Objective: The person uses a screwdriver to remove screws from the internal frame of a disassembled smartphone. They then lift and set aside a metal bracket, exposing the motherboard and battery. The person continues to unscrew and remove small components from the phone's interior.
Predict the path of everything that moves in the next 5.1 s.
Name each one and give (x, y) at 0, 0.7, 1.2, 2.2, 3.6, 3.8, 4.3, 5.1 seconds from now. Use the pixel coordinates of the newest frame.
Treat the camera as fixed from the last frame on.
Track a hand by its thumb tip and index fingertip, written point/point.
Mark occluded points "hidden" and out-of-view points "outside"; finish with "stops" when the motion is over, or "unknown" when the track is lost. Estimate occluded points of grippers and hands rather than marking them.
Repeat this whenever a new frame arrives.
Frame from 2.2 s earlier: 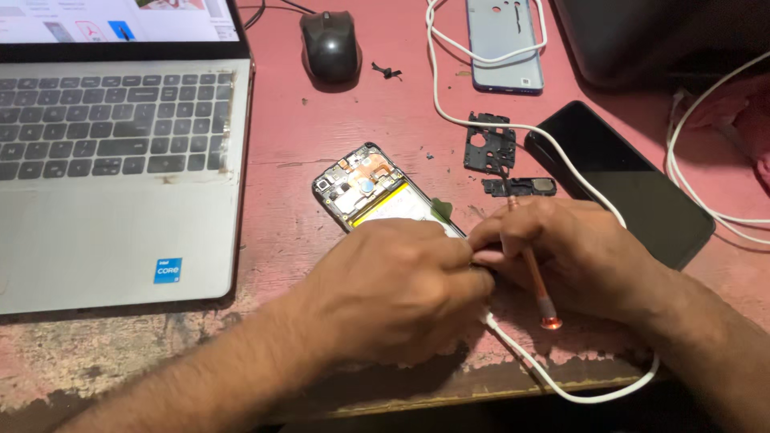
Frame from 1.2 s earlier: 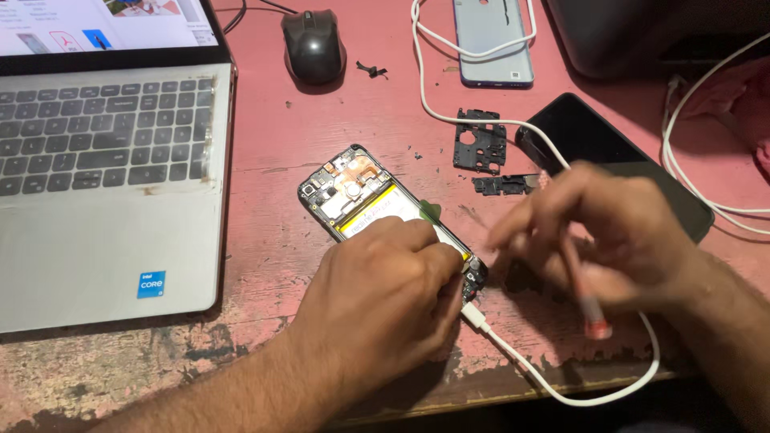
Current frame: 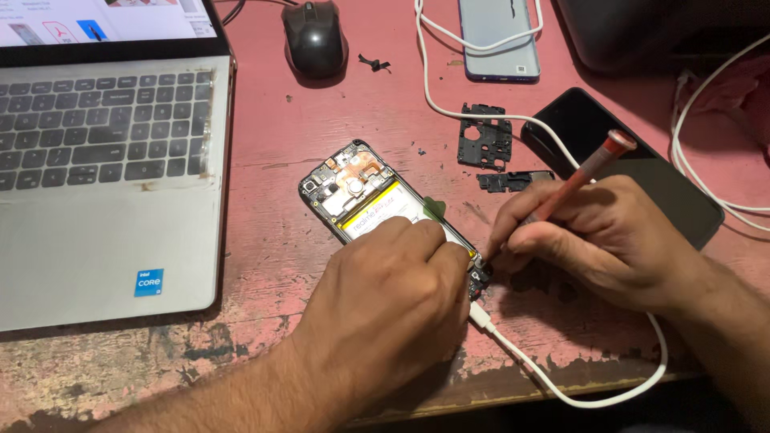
orange precision screwdriver: (563, 192) (578, 211) (579, 207) (571, 189) (568, 194) (568, 194) (567, 193) (565, 199)
right hand: (518, 236)/(498, 242) (512, 263)/(496, 243) (510, 263)/(496, 242) (511, 238)/(499, 243) (508, 248)/(499, 245) (506, 248)/(494, 246) (506, 249)/(498, 244) (506, 255)/(496, 245)

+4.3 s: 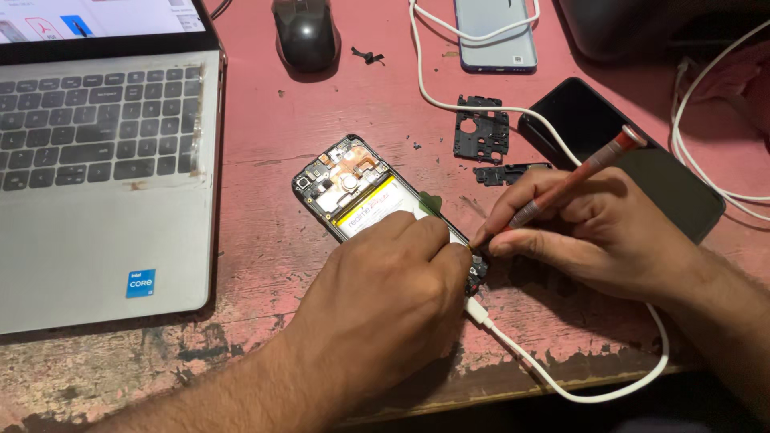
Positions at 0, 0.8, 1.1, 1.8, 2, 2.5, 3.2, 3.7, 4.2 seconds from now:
orange precision screwdriver: (563, 188) (561, 194) (597, 154) (558, 309) (548, 319) (532, 348) (565, 320) (563, 327) (544, 337)
left hand: (445, 288)/(440, 276) (442, 288)/(439, 279) (440, 290)/(437, 278) (435, 296)/(425, 288) (434, 296)/(431, 279) (436, 297)/(430, 278) (430, 304)/(441, 291) stops
right hand: (502, 245)/(494, 240) (502, 251)/(492, 241) (525, 213)/(515, 204) (508, 290)/(499, 262) (505, 304)/(497, 269) (505, 330)/(479, 295) (504, 321)/(517, 287) (496, 315)/(512, 289) (491, 330)/(500, 300)

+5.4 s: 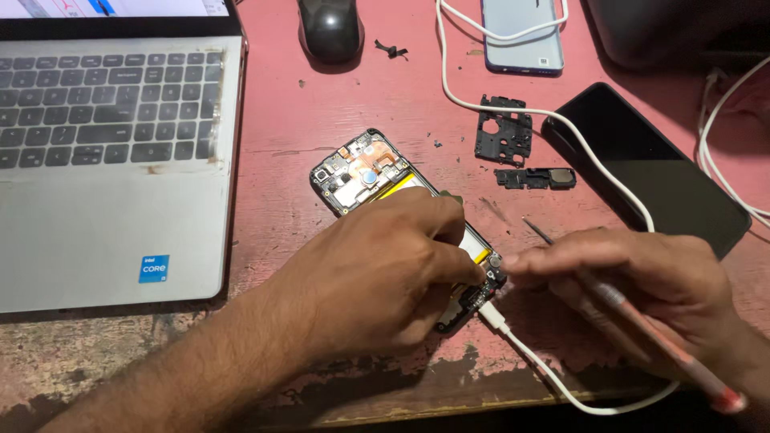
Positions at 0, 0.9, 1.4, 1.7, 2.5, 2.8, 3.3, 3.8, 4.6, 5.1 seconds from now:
orange precision screwdriver: (632, 315) (637, 282) (635, 291) (634, 295) (625, 297) (627, 305) (621, 307) (616, 318) (616, 311) (617, 309)
left hand: (446, 296)/(475, 281) (472, 286)/(475, 269) (470, 280)/(471, 264) (473, 283)/(477, 269) (466, 272)/(471, 262) stops
right hand: (567, 310)/(532, 260) (535, 294)/(513, 276) (543, 298)/(534, 284) (545, 300)/(541, 286) (529, 297)/(519, 274) (535, 300)/(529, 282) (519, 302)/(520, 281) (519, 305)/(516, 284) (517, 299)/(520, 281) (520, 302)/(522, 281)

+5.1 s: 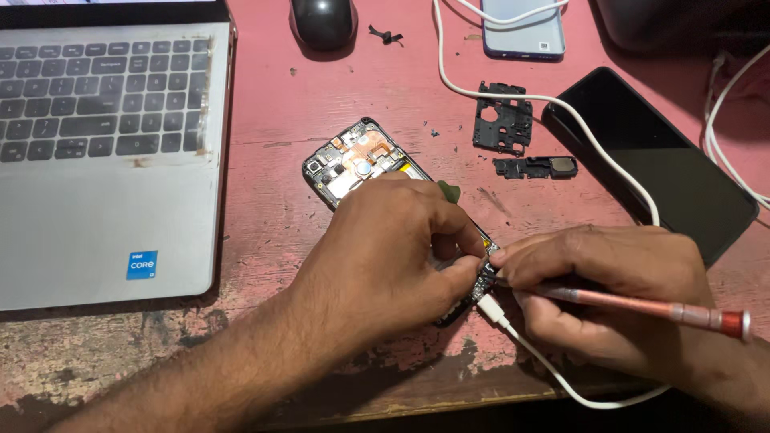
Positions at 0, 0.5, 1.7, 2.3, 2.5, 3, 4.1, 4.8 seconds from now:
orange precision screwdriver: (624, 302) (628, 303) (635, 299) (628, 316) (622, 317) (631, 279) (631, 300) (633, 299)
right hand: (524, 296)/(526, 275) (521, 291)/(527, 276) (528, 297)/(529, 276) (522, 299)/(525, 277) (523, 304)/(518, 281) (540, 287)/(528, 274) (531, 296)/(527, 276) (531, 299)/(526, 279)

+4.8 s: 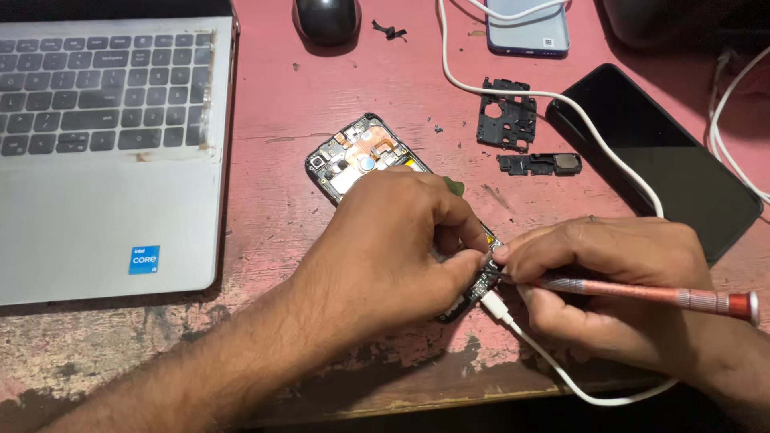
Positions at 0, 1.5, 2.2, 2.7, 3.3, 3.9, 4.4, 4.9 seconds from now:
orange precision screwdriver: (633, 291) (636, 289) (629, 292) (633, 278) (629, 291) (620, 310) (622, 303) (628, 291)

